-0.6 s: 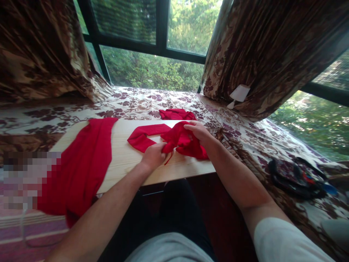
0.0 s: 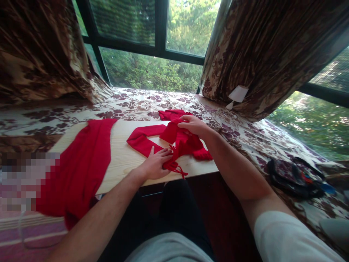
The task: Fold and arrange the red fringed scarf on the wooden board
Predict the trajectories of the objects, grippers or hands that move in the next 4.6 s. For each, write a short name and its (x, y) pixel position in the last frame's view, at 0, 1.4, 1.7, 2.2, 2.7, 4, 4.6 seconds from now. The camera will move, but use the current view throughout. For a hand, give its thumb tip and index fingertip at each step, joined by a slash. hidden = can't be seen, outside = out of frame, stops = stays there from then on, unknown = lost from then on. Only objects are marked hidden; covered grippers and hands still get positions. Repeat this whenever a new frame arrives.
red fringed scarf: (174, 142) (159, 155) (164, 155) (166, 155) (163, 152) (158, 148) (156, 149)
right hand: (177, 126)/(178, 124) (164, 180)/(166, 176) (165, 182)/(167, 179) (164, 177)/(164, 173) (162, 182)/(168, 174) (158, 167)/(161, 165) (156, 168)/(159, 167)

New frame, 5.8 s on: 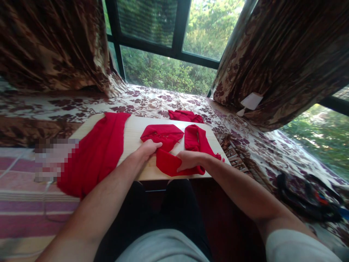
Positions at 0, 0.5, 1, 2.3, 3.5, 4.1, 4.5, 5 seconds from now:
red fringed scarf: (168, 148) (167, 141) (168, 130) (170, 142) (171, 142) (168, 144) (170, 145) (171, 145)
left hand: (167, 143)/(162, 145) (162, 139)/(161, 143) (162, 132)/(161, 136) (162, 157)/(167, 142) (163, 146)/(168, 145) (158, 143)/(162, 142) (161, 144)/(162, 142) (162, 146)/(162, 143)
right hand: (178, 173)/(178, 167) (181, 144)/(181, 141) (179, 139)/(178, 139) (181, 151)/(175, 151) (165, 172)/(164, 170) (174, 138)/(172, 138) (181, 142)/(179, 139) (194, 143)/(193, 142)

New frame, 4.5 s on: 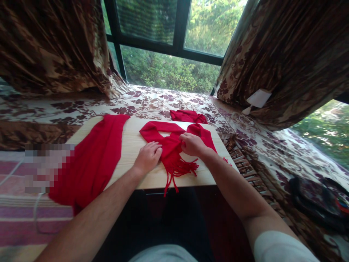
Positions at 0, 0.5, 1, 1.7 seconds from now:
right hand: (183, 145)/(181, 142) (197, 147)/(196, 145) (210, 143)/(208, 142) (226, 104)/(226, 101)

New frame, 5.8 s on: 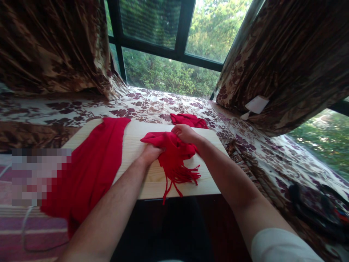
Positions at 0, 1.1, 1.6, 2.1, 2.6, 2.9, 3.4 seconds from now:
red fringed scarf: (173, 151) (174, 148) (172, 148) (170, 148) (175, 144) (172, 146) (172, 148)
right hand: (178, 137)/(173, 134) (173, 126)/(173, 129) (170, 138)/(168, 134) (170, 138)/(168, 137) (176, 124)/(178, 127) (168, 133)/(169, 134) (170, 139)/(171, 140)

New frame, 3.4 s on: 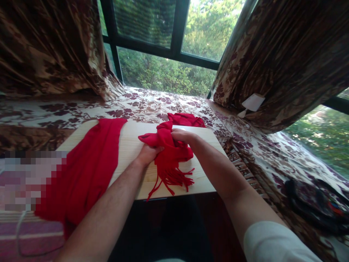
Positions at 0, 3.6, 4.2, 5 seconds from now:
right hand: (166, 138)/(168, 139) (172, 146)/(170, 144) (179, 150)/(178, 146) (187, 159)/(186, 157)

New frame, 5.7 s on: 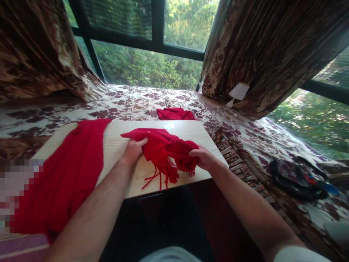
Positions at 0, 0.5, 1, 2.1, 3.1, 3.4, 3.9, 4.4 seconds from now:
red fringed scarf: (162, 148) (162, 150) (160, 154) (162, 147) (165, 148) (168, 150) stops
left hand: (150, 137)/(149, 134) (150, 139)/(150, 135) (145, 151)/(146, 146) unknown
right hand: (189, 156)/(182, 149) (194, 168)/(181, 160) (175, 152)/(175, 148) (175, 133)/(169, 125) (167, 139)/(165, 139) (175, 169)/(175, 158) (172, 186)/(161, 157) (172, 156)/(169, 154)

